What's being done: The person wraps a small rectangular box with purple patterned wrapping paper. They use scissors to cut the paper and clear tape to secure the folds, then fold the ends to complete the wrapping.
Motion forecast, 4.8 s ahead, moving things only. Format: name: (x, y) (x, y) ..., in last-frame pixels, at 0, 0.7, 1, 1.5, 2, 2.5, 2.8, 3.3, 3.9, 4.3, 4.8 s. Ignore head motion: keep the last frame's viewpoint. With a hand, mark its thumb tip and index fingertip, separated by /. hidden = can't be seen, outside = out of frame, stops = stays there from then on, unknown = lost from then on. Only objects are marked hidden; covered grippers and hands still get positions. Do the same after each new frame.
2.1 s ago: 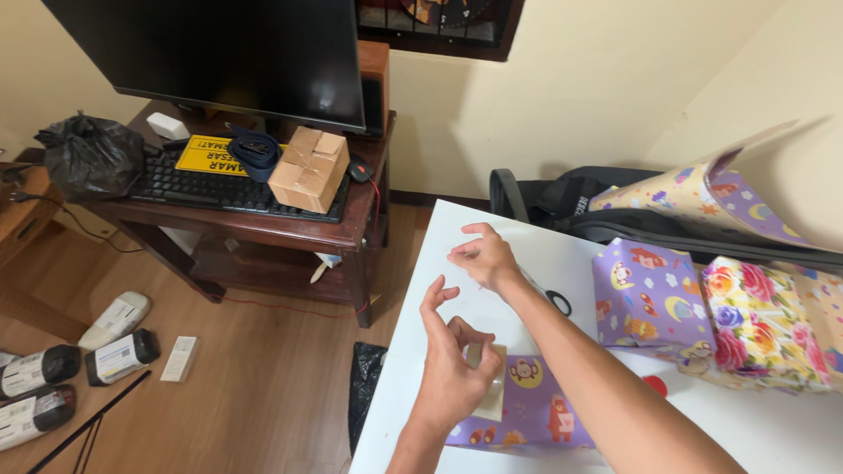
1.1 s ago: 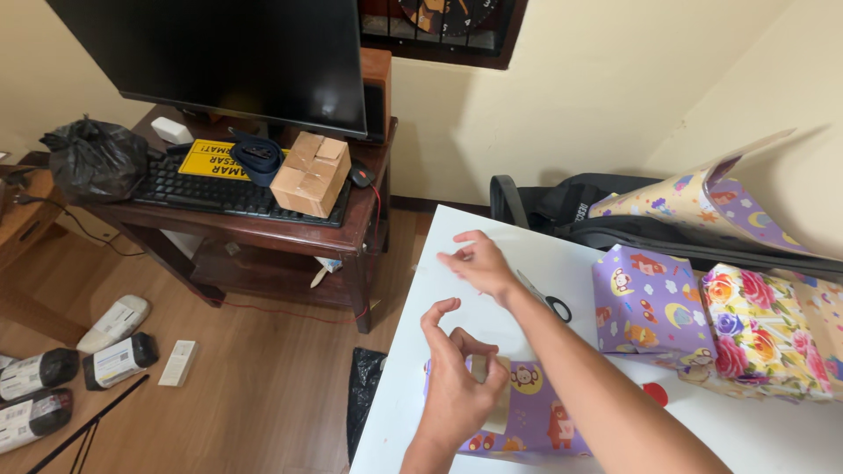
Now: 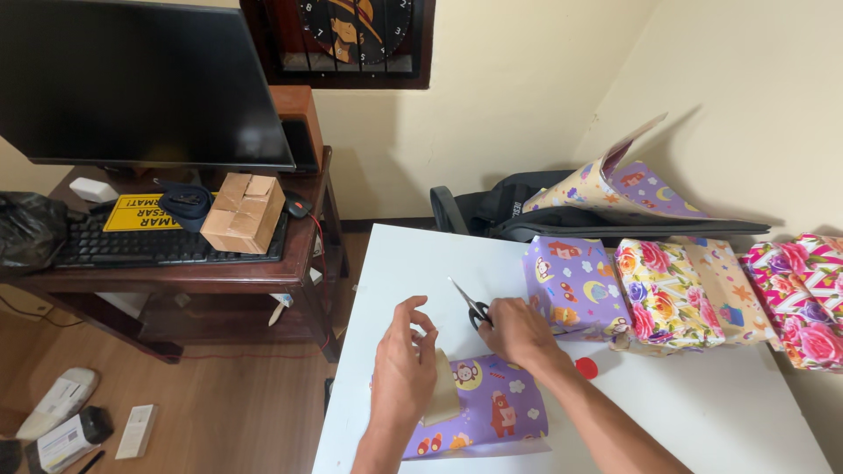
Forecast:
black-handled scissors: (474, 308) (466, 316) (508, 321) (493, 351) (485, 348) (483, 349) (483, 351) (499, 346) (477, 350) (491, 323) (477, 321)
small piece of clear tape: hidden hidden hidden hidden hidden hidden hidden hidden hidden (448, 303) (441, 282)
left hand: (432, 334)/(423, 303) (429, 341)/(440, 334) (436, 347)/(444, 332) (430, 354)/(450, 332) (430, 359)/(452, 334) (430, 361)/(453, 333) (431, 362)/(453, 332) (435, 367)/(455, 332) (434, 366)/(456, 326) (437, 366)/(452, 304) (439, 367)/(444, 279)
right hand: (485, 325)/(494, 325) (479, 338)/(471, 336) (509, 340)/(507, 331) (502, 381)/(507, 361) (495, 373)/(503, 362) (496, 382)/(505, 358) (496, 380)/(505, 361) (506, 374)/(512, 356) (487, 376)/(498, 359) (499, 341)/(515, 327) (490, 331)/(496, 317)

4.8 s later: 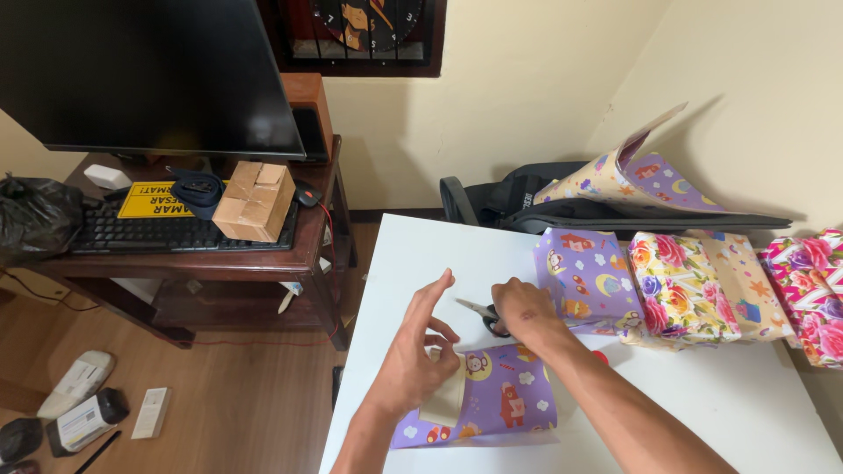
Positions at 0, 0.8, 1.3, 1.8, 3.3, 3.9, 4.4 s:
roll of clear tape: (444, 392) (444, 395) (454, 398) (461, 389) (476, 398) (475, 323) (483, 307)
small piece of clear tape: (450, 273) (452, 275) (389, 264) (366, 260) hidden hidden hidden
left hand: (447, 358)/(453, 270) (453, 362)/(454, 269) (449, 354)/(413, 280) (452, 354)/(414, 281) (413, 284)/(385, 248) (461, 301)/(454, 309) (460, 267)/(444, 268)
right hand: (498, 324)/(504, 310) (468, 286)/(461, 283) (396, 260)/(389, 237) (374, 263)/(365, 240) (454, 350)/(479, 316) (472, 297)/(486, 280) (467, 269)/(489, 254)

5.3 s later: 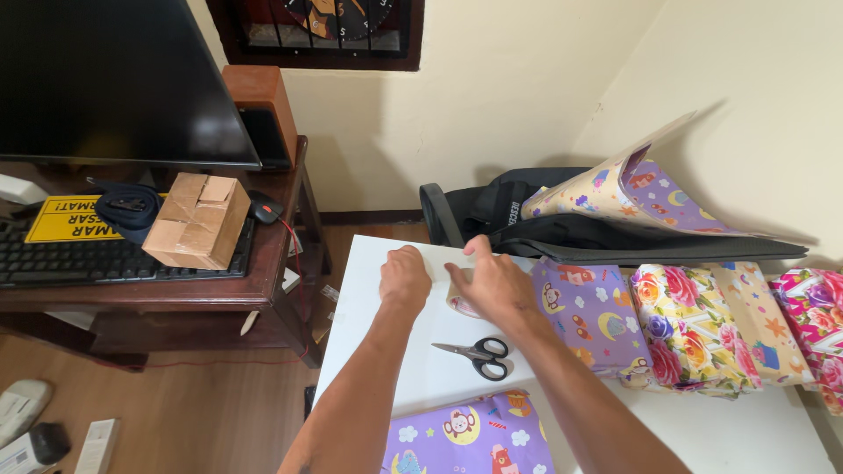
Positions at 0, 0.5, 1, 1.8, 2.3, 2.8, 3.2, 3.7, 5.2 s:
box partly wrapped in purple paper: (457, 445) (457, 445) (436, 451) outside outside outside hidden hidden hidden
left hand: (419, 277)/(407, 264) (433, 292)/(422, 284) outside/(481, 355) outside/(440, 434) outside/(491, 430) outside outside unknown
right hand: (446, 267)/(472, 253) (481, 265)/(496, 248) (548, 413)/(554, 420) (529, 461)/(563, 402) outside outside unknown

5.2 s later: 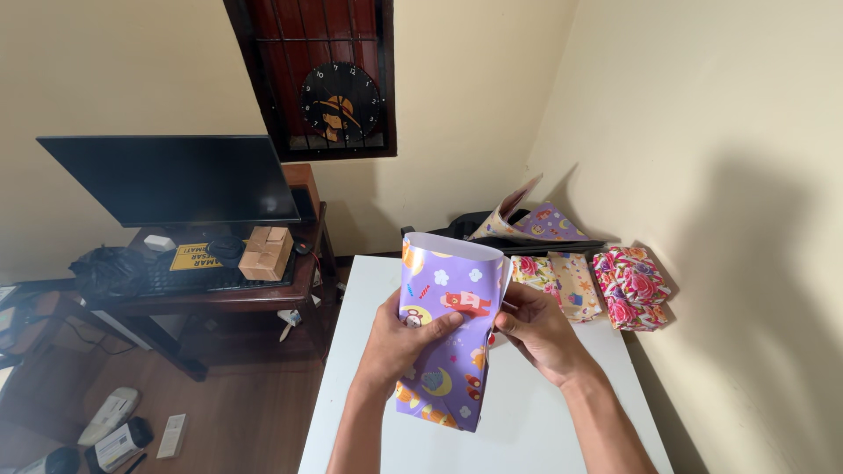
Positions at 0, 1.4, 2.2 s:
right hand: (495, 316)/(481, 288) (479, 299)/(498, 298) (432, 290)/(461, 255)

